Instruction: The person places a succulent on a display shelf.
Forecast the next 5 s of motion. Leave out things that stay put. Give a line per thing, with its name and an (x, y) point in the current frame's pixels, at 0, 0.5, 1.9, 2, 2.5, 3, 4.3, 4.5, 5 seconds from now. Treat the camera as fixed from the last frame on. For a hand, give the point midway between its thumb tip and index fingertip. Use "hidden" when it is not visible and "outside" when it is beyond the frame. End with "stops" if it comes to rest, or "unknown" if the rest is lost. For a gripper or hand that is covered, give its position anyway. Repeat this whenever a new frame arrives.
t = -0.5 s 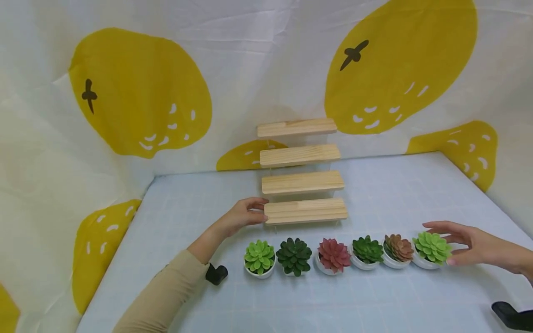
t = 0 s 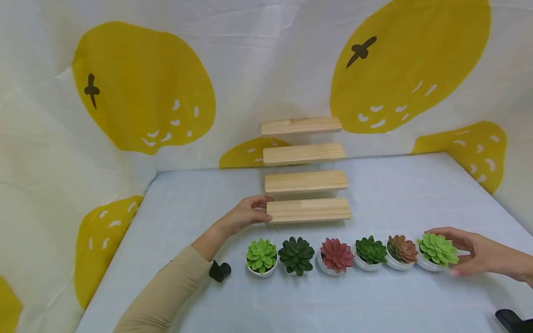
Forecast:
light green succulent in white pot: (436, 252) (436, 253) (439, 231) (439, 227) (427, 197) (405, 174) (353, 132) (344, 128) (325, 117)
right hand: (439, 251) (432, 253) (441, 233) (442, 229) (428, 199) (408, 178) (351, 133) (342, 130) (322, 118)

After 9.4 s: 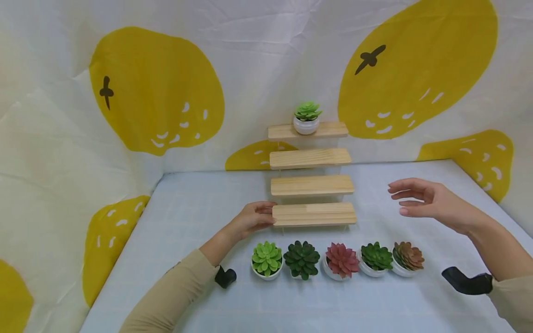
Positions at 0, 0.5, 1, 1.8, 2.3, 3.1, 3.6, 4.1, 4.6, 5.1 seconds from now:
brownish succulent in white pot: (407, 259) (407, 259) (407, 259) (407, 259) (407, 259) (408, 249) (404, 233) (397, 213) (379, 187) (355, 165)
right hand: (397, 200) (403, 226) (410, 240) (410, 259) (407, 258) (407, 248) (405, 232) (399, 212) (381, 188) (355, 165)

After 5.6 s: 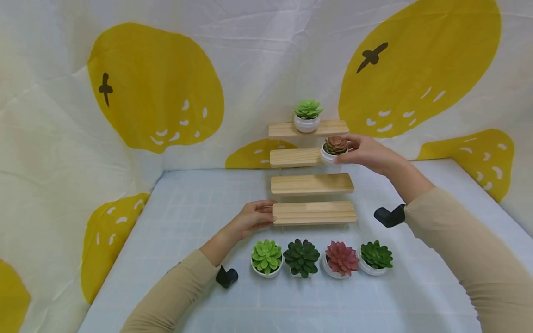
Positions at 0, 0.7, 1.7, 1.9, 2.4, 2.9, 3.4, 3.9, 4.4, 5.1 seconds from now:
brownish succulent in white pot: (335, 150) (326, 146) stops
right hand: (332, 149) (325, 145) (339, 145) (347, 150) (365, 185) (384, 219) (386, 241) (382, 251) (376, 259) (374, 260)

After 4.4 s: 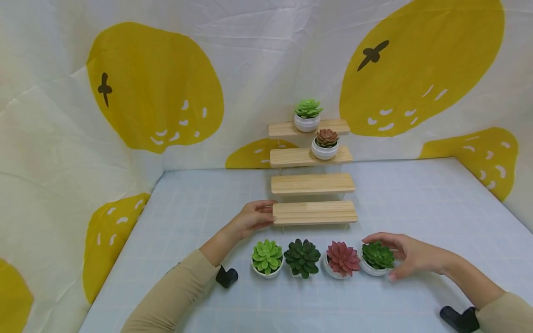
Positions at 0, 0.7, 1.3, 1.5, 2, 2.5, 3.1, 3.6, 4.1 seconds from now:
small dark green succulent in white pot: (376, 258) (377, 258) (375, 247) (373, 241) (362, 214) (335, 189) (314, 177) (307, 175) (306, 176)
right hand: (377, 259) (375, 260) (375, 250) (372, 242) (361, 215) (335, 188) (314, 177) (308, 176) (307, 176)

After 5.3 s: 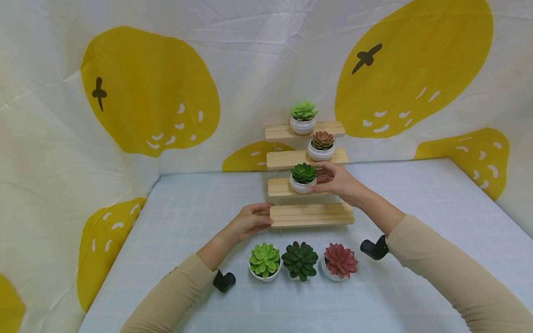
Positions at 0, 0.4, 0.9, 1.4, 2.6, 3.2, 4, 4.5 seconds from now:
red succulent in white pot: (340, 262) (340, 262) (340, 262) (340, 262) (340, 262) (338, 261) (339, 261) (341, 249)
right hand: (309, 178) (322, 182) (341, 194) (356, 213) (341, 264) (338, 267) (338, 266) (339, 253)

